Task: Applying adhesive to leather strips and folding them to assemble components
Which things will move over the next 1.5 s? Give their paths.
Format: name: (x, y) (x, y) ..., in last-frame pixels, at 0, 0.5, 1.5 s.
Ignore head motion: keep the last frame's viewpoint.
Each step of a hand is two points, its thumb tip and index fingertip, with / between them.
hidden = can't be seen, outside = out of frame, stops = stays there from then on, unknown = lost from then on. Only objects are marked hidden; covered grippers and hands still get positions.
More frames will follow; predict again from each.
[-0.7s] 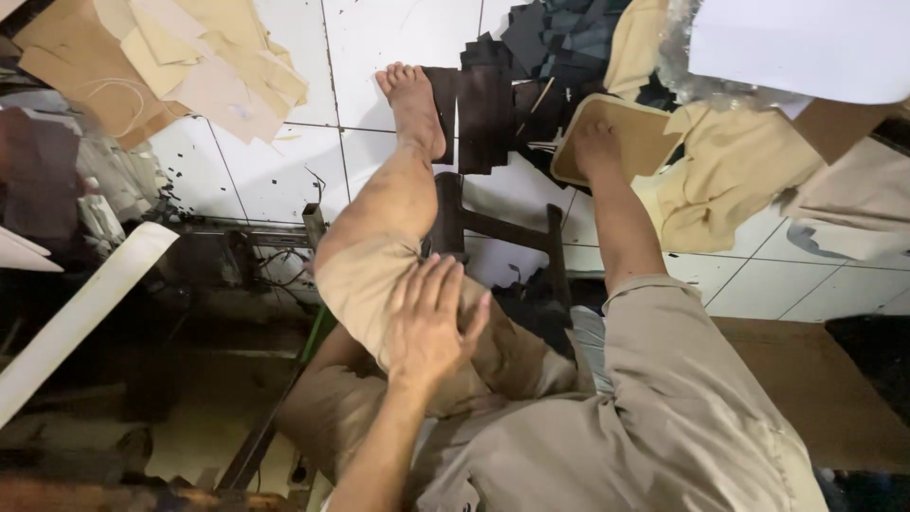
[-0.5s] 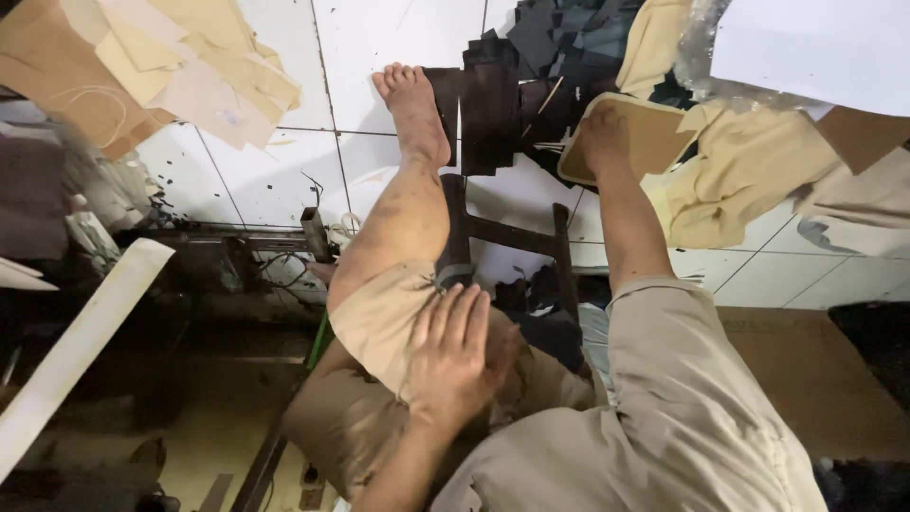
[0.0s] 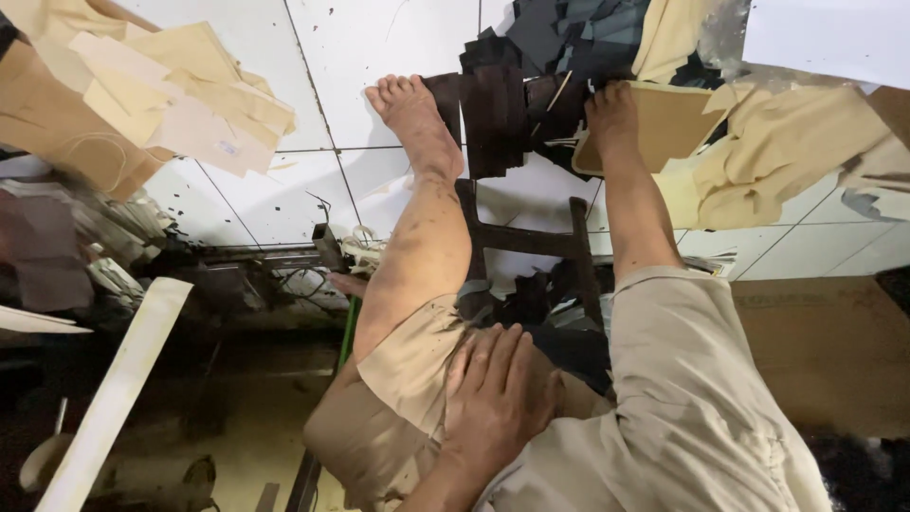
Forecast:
brown panel with cream leather border: (653, 127) (643, 172) outside
left hand: (555, 370)/(526, 334) (543, 382)/(510, 344) outside
right hand: (595, 114)/(597, 100) (629, 157)/(629, 162) outside

